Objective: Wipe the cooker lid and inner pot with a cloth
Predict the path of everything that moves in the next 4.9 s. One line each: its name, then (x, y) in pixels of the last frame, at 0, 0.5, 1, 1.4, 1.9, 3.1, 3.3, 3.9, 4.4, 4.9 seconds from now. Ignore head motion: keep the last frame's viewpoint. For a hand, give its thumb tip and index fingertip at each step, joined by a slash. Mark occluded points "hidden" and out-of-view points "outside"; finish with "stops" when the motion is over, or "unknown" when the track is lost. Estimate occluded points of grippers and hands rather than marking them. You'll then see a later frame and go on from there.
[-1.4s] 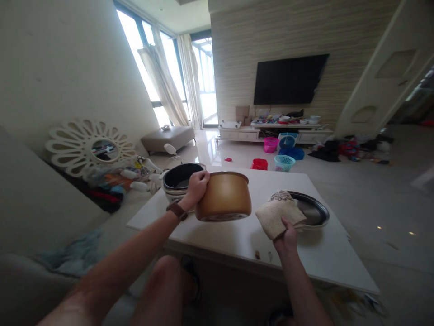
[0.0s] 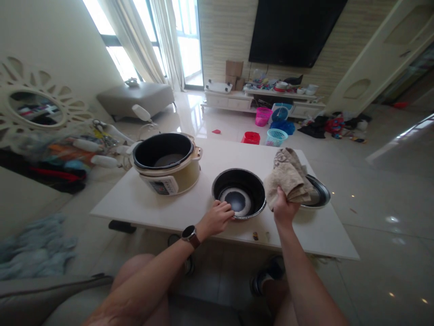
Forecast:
beige patterned cloth: (288, 178) (265, 183) (246, 187) (234, 189) (227, 206) (229, 207) (237, 198) (232, 206) (239, 199) (231, 201)
left hand: (233, 217)/(232, 218) (217, 185)/(213, 186) (217, 185)/(213, 189) (218, 188)/(221, 181) (218, 190)/(221, 184) (222, 185)/(221, 178) (221, 186)/(220, 178) (224, 186)/(224, 179) (220, 187)/(221, 182) (220, 185)/(218, 176)

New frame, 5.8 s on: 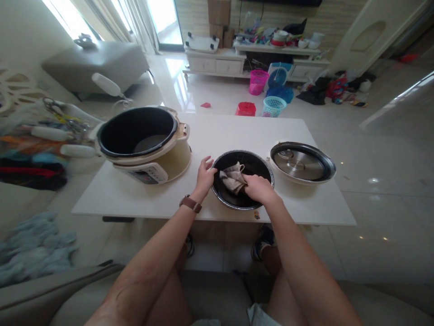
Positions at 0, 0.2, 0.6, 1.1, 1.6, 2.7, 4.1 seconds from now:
beige patterned cloth: (233, 178) (230, 192) (233, 186) (233, 180) (227, 191) (230, 187) (226, 190)
right hand: (245, 185)/(240, 181) (241, 196)/(236, 194) (234, 193)/(230, 193) (247, 187)/(239, 182) (239, 197)/(232, 195) (243, 193)/(235, 189) (229, 194)/(227, 194)

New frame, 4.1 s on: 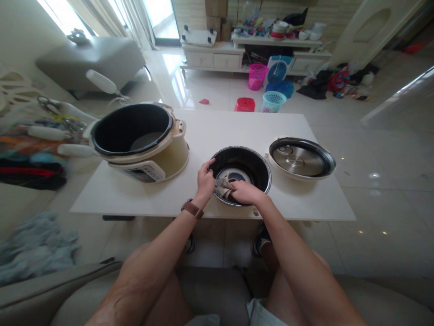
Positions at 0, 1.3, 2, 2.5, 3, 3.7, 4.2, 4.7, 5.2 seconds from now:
beige patterned cloth: (224, 187) (226, 188) (230, 183) (233, 178) (230, 185) (232, 177) (232, 172) (229, 186) hidden
right hand: (227, 191)/(225, 191) (231, 194)/(228, 195) (228, 188)/(228, 190) (236, 181)/(238, 181) (237, 189)/(238, 189) (231, 181)/(229, 181) (237, 177)/(238, 180) (238, 189)/(236, 188) unknown

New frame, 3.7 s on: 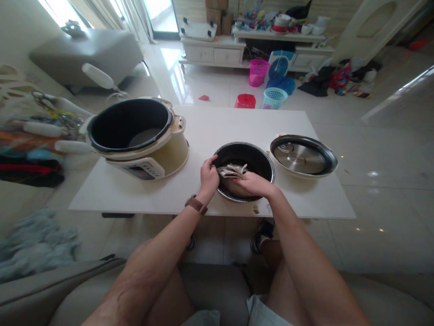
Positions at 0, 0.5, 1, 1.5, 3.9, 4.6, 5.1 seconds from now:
beige patterned cloth: (233, 175) (233, 170) (229, 184) hidden (229, 184) (238, 171) (229, 181)
right hand: (232, 179)/(229, 179) (238, 174)/(239, 177) (239, 187)/(236, 186) unknown

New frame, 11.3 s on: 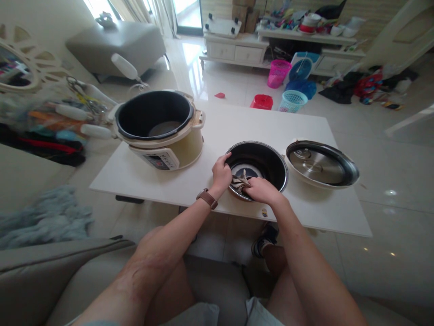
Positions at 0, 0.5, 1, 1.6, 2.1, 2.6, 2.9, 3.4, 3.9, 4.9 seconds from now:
beige patterned cloth: (240, 182) (240, 183) (256, 162) (242, 183) (241, 185) (245, 172) (245, 168) (244, 180) stops
right hand: (243, 187)/(245, 190) (244, 187)/(244, 189) (260, 169)/(258, 170) (243, 188)/(243, 191) (243, 188)/(243, 191) (251, 179)/(250, 183) (253, 179)/(252, 177) (244, 187)/(241, 190) (239, 186)/(245, 191) (243, 186)/(244, 189)

